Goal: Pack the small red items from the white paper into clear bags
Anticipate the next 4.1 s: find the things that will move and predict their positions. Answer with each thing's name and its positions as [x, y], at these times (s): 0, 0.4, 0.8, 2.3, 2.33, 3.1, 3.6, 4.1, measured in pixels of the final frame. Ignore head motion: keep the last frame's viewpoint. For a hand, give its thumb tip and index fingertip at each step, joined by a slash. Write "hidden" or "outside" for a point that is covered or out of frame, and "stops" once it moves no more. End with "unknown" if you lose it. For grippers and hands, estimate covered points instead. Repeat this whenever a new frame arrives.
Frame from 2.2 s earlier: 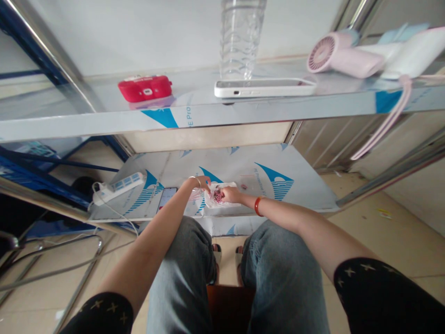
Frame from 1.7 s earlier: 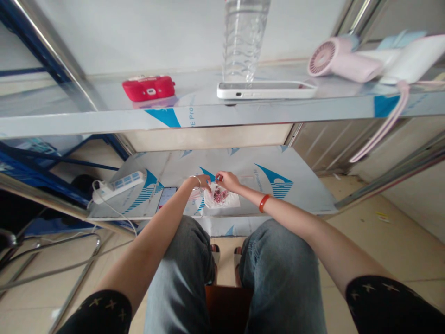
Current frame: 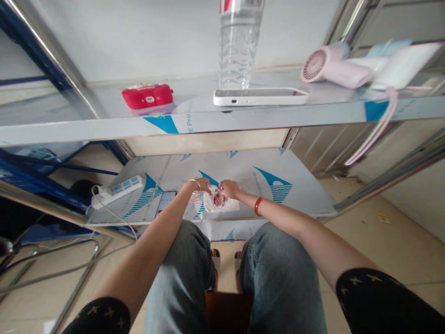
small clear plastic bag: [210, 190] [212, 187] [212, 186] [213, 182] [213, 182] [214, 181] stops
left hand: [209, 195]/[210, 187] [212, 192]/[212, 186] [213, 189]/[209, 189] [208, 183]/[208, 182] [208, 183]/[208, 182] [212, 177]/[210, 178] [211, 181]/[212, 182] [212, 182]/[213, 182]
right hand: [219, 189]/[219, 188] [211, 183]/[213, 184] [215, 192]/[212, 187] [219, 178]/[217, 180] [219, 178]/[217, 179] [218, 177]/[218, 178] [221, 176]/[220, 178] [219, 179]/[219, 182]

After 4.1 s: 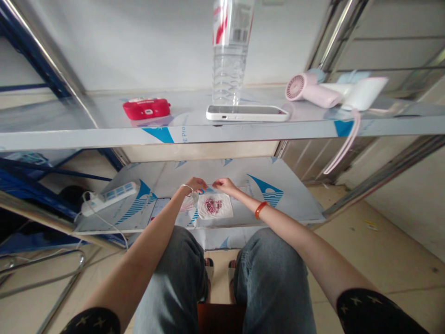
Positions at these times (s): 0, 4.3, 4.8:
small clear plastic bag: [210, 186] [240, 196] [238, 195]
right hand: [213, 186]/[213, 188] [238, 194]/[234, 179] [233, 193]/[229, 184]

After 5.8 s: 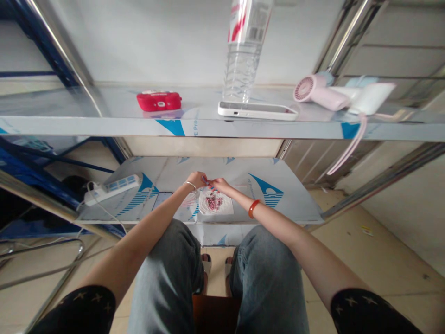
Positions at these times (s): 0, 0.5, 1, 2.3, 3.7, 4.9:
small clear plastic bag: [207, 185] [212, 185] [211, 184] [217, 188] [212, 186] [207, 195]
left hand: [205, 185]/[206, 183] [211, 184]/[211, 182] [210, 183]/[211, 182] [215, 182]/[214, 185] [210, 183]/[210, 186] [211, 199]/[204, 193]
right hand: [207, 182]/[208, 187] [211, 183]/[210, 184] [214, 183]/[209, 185] [217, 184]/[214, 188] [213, 186]/[213, 184] [216, 203]/[218, 202]

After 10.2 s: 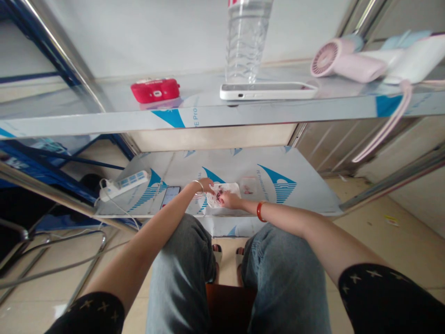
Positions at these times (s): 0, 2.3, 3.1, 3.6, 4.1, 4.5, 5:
right hand: [222, 205]/[222, 204] [227, 200]/[225, 200] [211, 186]/[212, 186] [223, 202]/[223, 202] [220, 203]/[219, 203] [218, 183]/[219, 183] [218, 184]/[216, 185]

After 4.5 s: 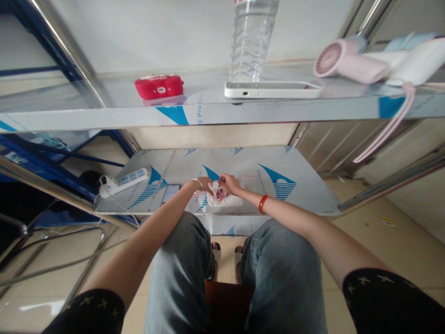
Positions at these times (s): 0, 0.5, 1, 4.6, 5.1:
right hand: [219, 182]/[219, 182] [218, 183]/[217, 184] [217, 202]/[219, 202] unknown

